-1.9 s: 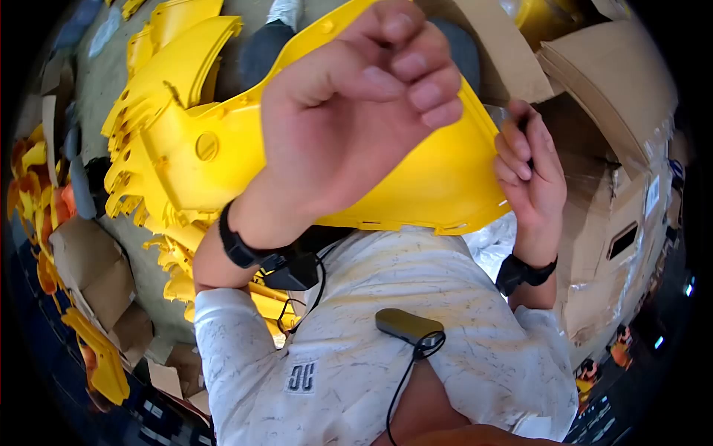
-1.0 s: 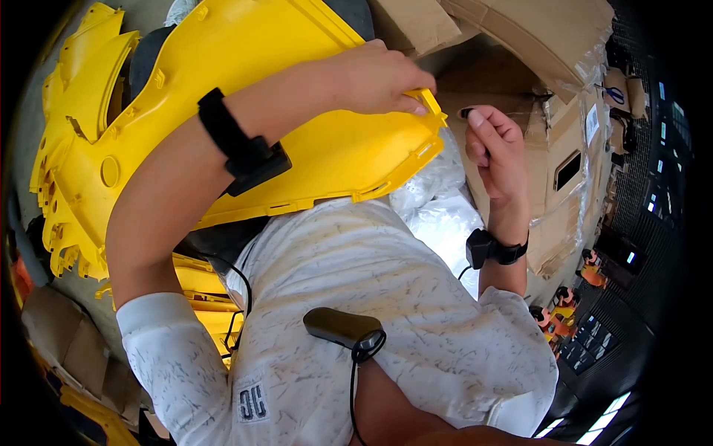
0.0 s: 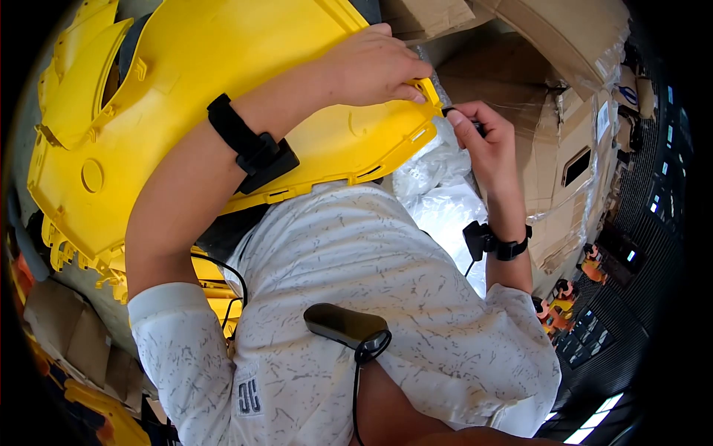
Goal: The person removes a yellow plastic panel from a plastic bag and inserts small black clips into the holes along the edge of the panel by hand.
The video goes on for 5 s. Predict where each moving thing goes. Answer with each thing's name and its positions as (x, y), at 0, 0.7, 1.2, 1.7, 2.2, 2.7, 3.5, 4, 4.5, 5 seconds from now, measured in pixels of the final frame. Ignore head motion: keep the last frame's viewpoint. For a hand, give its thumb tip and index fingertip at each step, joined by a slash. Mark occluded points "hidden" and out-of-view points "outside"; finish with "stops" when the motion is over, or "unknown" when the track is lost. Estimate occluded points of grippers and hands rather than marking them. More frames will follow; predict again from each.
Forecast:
yellow plastic panel: (223, 87) (221, 82) (218, 81) (227, 80) (230, 82) (235, 85) (227, 117) (232, 73) hidden (212, 32)
small black clip: (448, 110) (431, 115) (423, 114) (441, 106) (430, 105) hidden hidden hidden hidden hidden
small black clip: hidden hidden hidden hidden hidden hidden hidden (518, 98) (495, 98) (542, 106)
left hand: (421, 98)/(414, 80) (414, 99)/(407, 80) (412, 99)/(407, 82) (427, 94)/(417, 79) (420, 93)/(415, 77) (448, 116)/(412, 73) (185, 11)/outside (111, 14)/(112, 24) unknown
right hand: (453, 111)/(451, 112) (433, 120)/(438, 119) (426, 119)/(431, 120) (443, 109)/(447, 102) (431, 108)/(435, 104) (454, 112)/(437, 118) (508, 105)/(492, 92) (524, 106)/(512, 81) (506, 99)/(494, 87) (544, 108)/(535, 92)

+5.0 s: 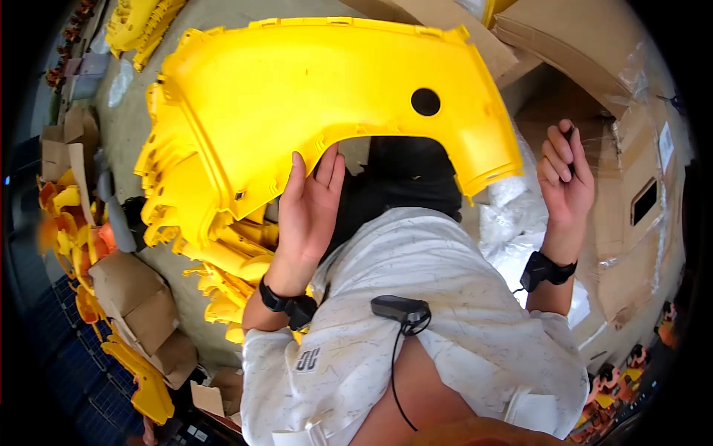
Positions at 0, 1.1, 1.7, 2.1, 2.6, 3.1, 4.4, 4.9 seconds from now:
yellow plastic panel: (317, 87) (307, 98) (287, 113) (285, 115) (288, 115) (286, 114) (279, 115) (292, 106)
small black clip: (569, 132) (494, 60) (473, 55) (473, 57) (465, 60) (465, 63) (489, 61) (480, 58)
left hand: (292, 152)/(310, 132) (436, 66)/(430, 48) (429, 70)/(419, 58) stops
right hand: (573, 133)/(560, 120) (498, 57)/(492, 54) (472, 54)/(474, 50) (472, 55)/(477, 53) (467, 59)/(470, 54) (465, 60)/(468, 57) (488, 61)/(488, 53) (481, 57)/(484, 52)

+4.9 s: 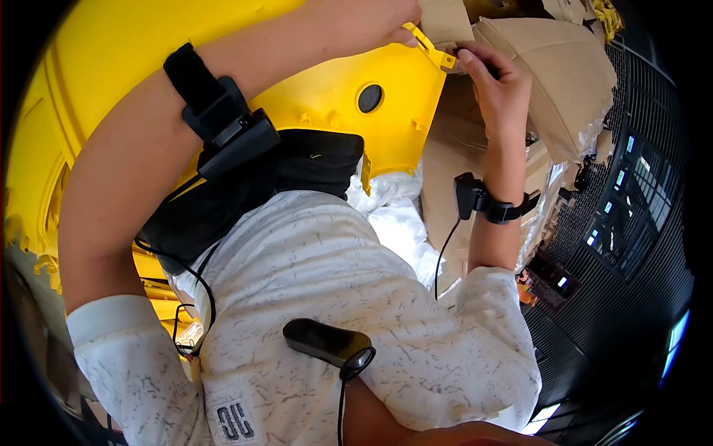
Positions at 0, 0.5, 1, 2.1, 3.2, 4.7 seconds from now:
yellow plastic panel: (178, 25) (156, 40) (155, 41) (145, 47) (146, 46) (138, 47)
small black clip: (458, 51) (451, 48) stops

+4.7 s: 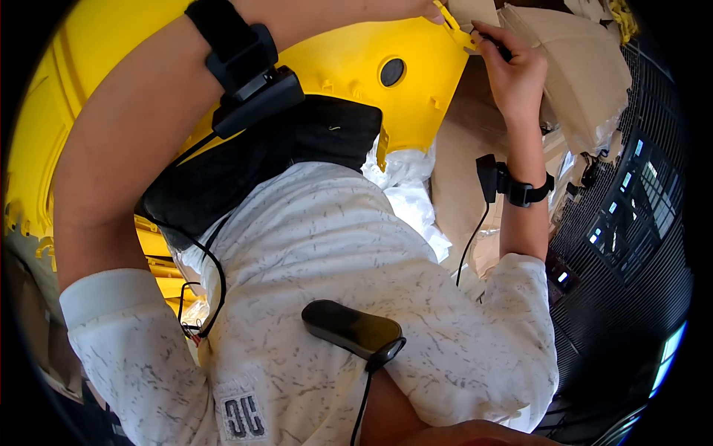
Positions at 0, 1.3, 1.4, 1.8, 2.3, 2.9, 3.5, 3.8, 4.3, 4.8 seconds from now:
yellow plastic panel: (150, 13) outside outside outside outside (223, 23) (226, 31) (227, 29) (223, 27) (149, 69)
small black clip: (474, 31) (513, 2) (513, 1) (512, 7) (507, 28) (475, 37) (466, 41) (463, 48) (447, 35) (426, 22)
left hand: (433, 15)/outside outside/(500, 6) outside/(502, 7) outside/(491, 5) outside (429, 17)/outside (427, 19)/outside (425, 18)/outside (395, 0)/outside outside
right hand: (482, 34)/(482, 23) (519, 9)/outside (513, 6)/outside (513, 13)/(515, 2) (515, 33)/(509, 25) (481, 36)/(480, 33) (474, 39)/(474, 32) (470, 46)/(470, 41) (493, 94)/(471, 88) (357, 108)/(350, 114)

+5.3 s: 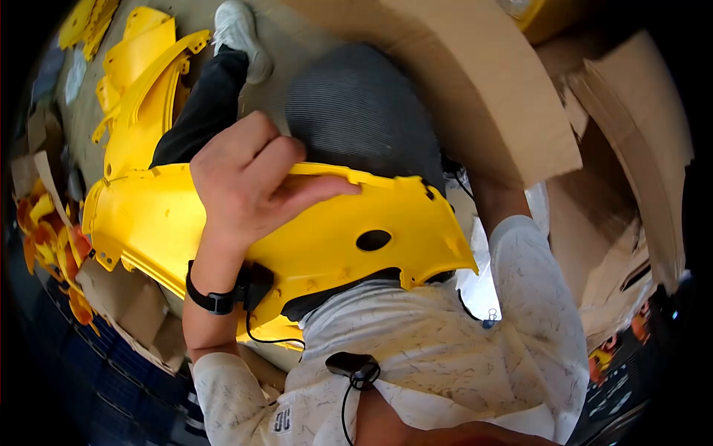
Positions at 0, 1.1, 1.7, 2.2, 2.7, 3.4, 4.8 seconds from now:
yellow plastic panel: (262, 229) (275, 230) (266, 172) (278, 233) (277, 192) (297, 207) (338, 251)
small black clip: hidden hidden (544, 219) (563, 206) (551, 199) (544, 203) (557, 242)
left hand: (336, 177)/(283, 162) (356, 185)/(307, 159) (360, 100)/(289, 85) (534, 237)/(559, 220) (538, 201)/(548, 181) (545, 209)/(555, 189) (570, 219)/(586, 192)
right hand: (452, 104)/(456, 106) (476, 118)/(469, 119) (546, 239)/(547, 228) (566, 230)/(567, 208) (558, 220)/(556, 204) (546, 225)/(550, 214) (568, 222)/(562, 204)

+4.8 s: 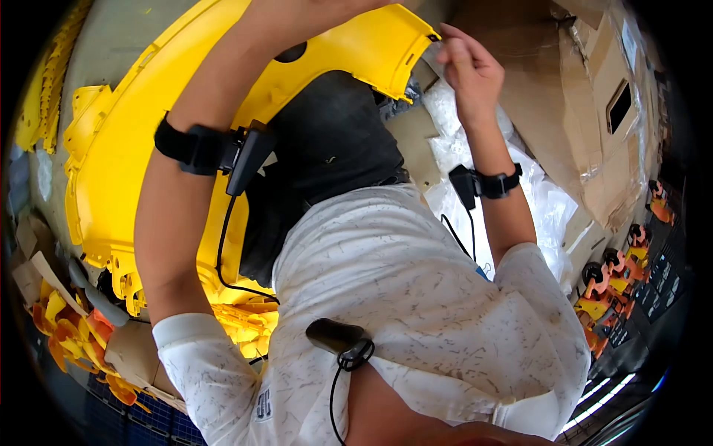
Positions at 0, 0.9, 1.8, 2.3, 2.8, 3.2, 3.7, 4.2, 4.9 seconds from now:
yellow plastic panel: (178, 89) (198, 118) (198, 118) (181, 151) (174, 159) (175, 159) (175, 154) (162, 158) (153, 153)
small black clip: (432, 38) (456, 72) (440, 71) (434, 71) (429, 70) (427, 71) (429, 70) (414, 69) (411, 68)
small black clip: hidden (421, 95) (474, 84) (415, 118) (406, 119) (405, 121) (398, 122) (386, 119) (376, 116)
left hand: outside (366, 17)/(435, 61) (483, 47)/(467, 49) (373, 124)/(384, 103) (369, 122)/(369, 110) (368, 122)/(369, 112) (374, 118)/(376, 107) (368, 111)/(369, 106) (360, 107)/(356, 101)
right hand: (458, 37)/(446, 32) (424, 101)/(422, 75) (459, 84)/(473, 61) (422, 119)/(423, 110) (412, 120)/(413, 115) (411, 121)/(411, 116) (404, 128)/(407, 121) (390, 126)/(396, 121) (382, 118)/(386, 114)

